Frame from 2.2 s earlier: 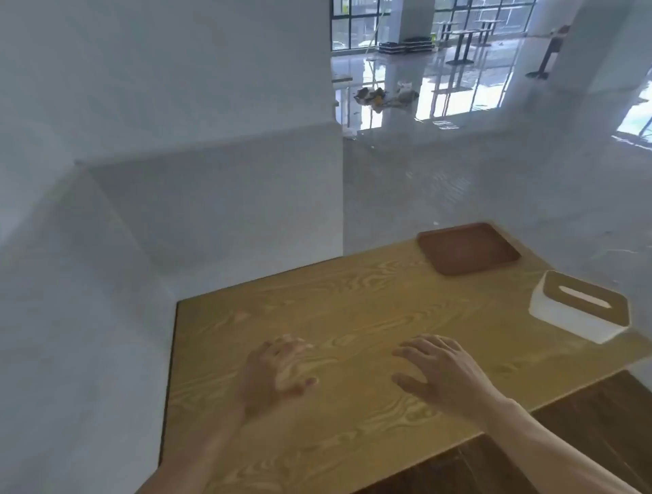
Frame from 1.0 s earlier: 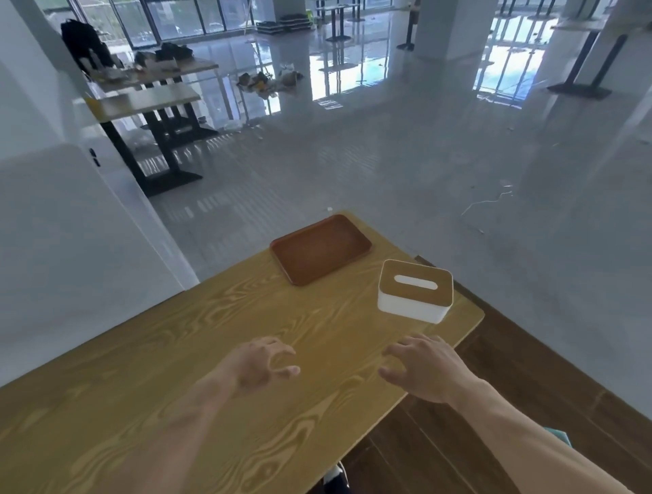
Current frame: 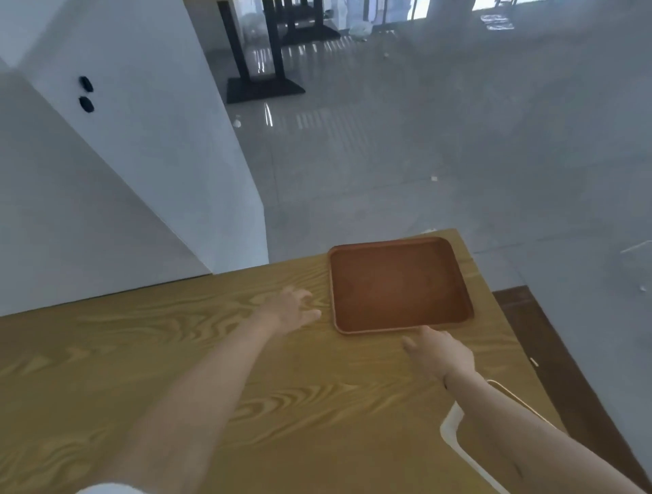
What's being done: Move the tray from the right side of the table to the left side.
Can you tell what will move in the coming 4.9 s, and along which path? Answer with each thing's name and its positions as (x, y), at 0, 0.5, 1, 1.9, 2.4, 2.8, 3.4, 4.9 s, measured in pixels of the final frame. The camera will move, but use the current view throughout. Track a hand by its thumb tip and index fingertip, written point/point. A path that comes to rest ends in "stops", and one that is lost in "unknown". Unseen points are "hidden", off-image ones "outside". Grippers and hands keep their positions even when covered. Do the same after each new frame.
brown rectangular tray: (398, 285) (397, 284) (393, 292) (320, 341) (261, 488) outside (52, 469) (152, 362)
left hand: (320, 311)/(308, 295) (339, 275)/(326, 257) (321, 292)/(319, 263) (220, 351)/(209, 301) outside/(108, 453) outside outside (87, 365)/(85, 344)
right hand: (405, 335)/(416, 342) (441, 320)/(462, 334) (448, 334)/(469, 327) (397, 398)/(433, 386) outside outside (148, 487)/(184, 461) (191, 407)/(229, 383)

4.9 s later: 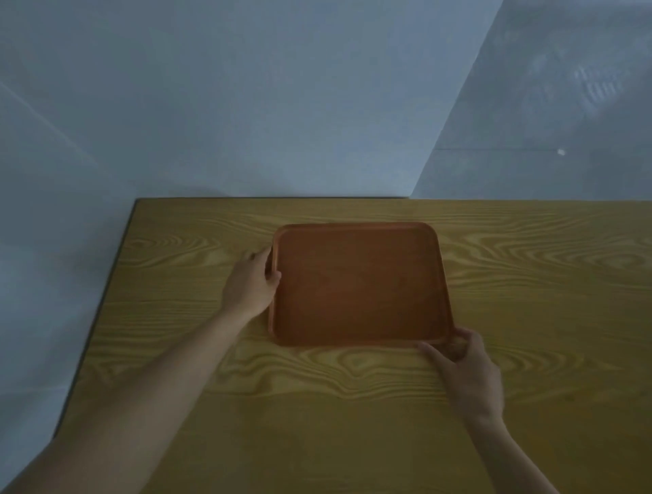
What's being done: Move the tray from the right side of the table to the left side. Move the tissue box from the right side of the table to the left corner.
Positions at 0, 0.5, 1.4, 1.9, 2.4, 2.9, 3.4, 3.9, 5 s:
brown rectangular tray: (359, 284) (359, 286) (357, 258) (356, 250) (358, 243) stops
left hand: (279, 272)/(271, 248) (292, 348)/(265, 299) (293, 314)/(266, 272) (293, 301)/(266, 260) (291, 333)/(267, 304) (363, 404)/(357, 351) outside outside outside
right hand: (419, 345)/(452, 329) (425, 354)/(457, 310) (423, 311)/(448, 275) (420, 304)/(446, 269) (426, 347)/(444, 314) (502, 443)/(504, 401) outside outside outside

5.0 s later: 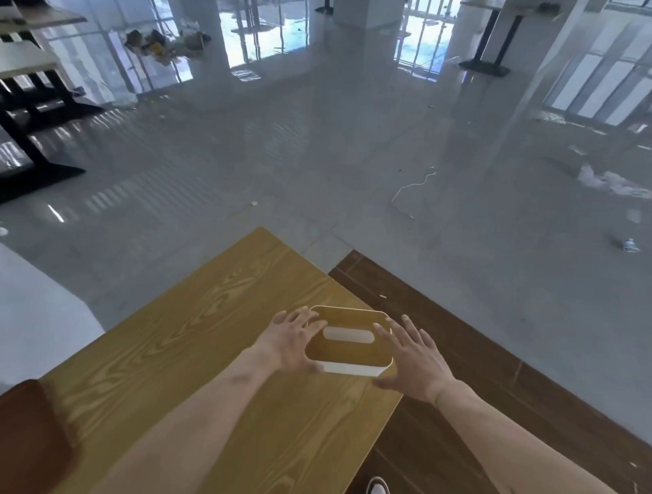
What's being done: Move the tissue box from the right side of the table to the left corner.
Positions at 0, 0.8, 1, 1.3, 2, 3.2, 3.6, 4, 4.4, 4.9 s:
white tissue box with wooden lid: (348, 339) (349, 338) (351, 342) (355, 364) outside outside outside outside outside outside
left hand: (324, 364)/(324, 313) (327, 367)/(332, 304) (332, 372)/(333, 309) (344, 401)/(327, 332) outside outside outside outside outside outside
right hand: (370, 376)/(377, 317) (366, 373)/(368, 303) (371, 374)/(366, 304) (381, 391)/(360, 318) outside/(245, 477) outside outside outside outside outside

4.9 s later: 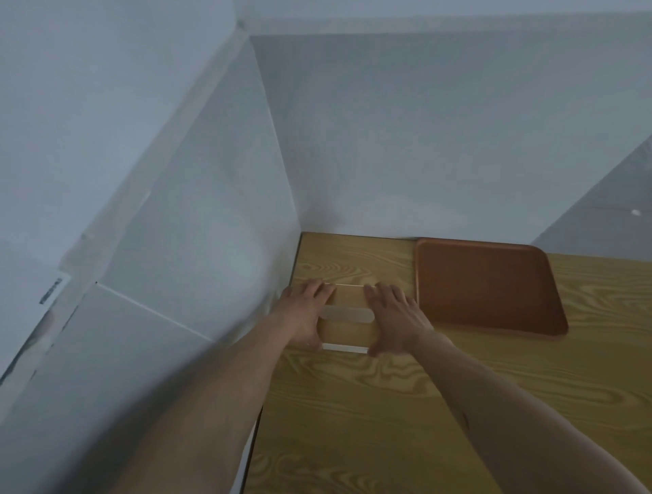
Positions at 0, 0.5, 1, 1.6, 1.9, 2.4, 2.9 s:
white tissue box with wooden lid: (346, 318) (341, 313) (340, 313) (338, 298) (334, 279) (328, 248) (327, 235)
left hand: (321, 348)/(333, 282) (319, 342)/(324, 278) (325, 375)/(314, 330) (329, 360)/(320, 312) (323, 329)/(319, 288) (315, 289)/(313, 253) (316, 279)/(313, 242)
right hand: (366, 353)/(368, 282) (360, 349)/(361, 279) (363, 380)/(369, 335) (359, 365)/(360, 318) (354, 340)/(352, 293) (343, 304)/(342, 262) (343, 288)/(339, 249)

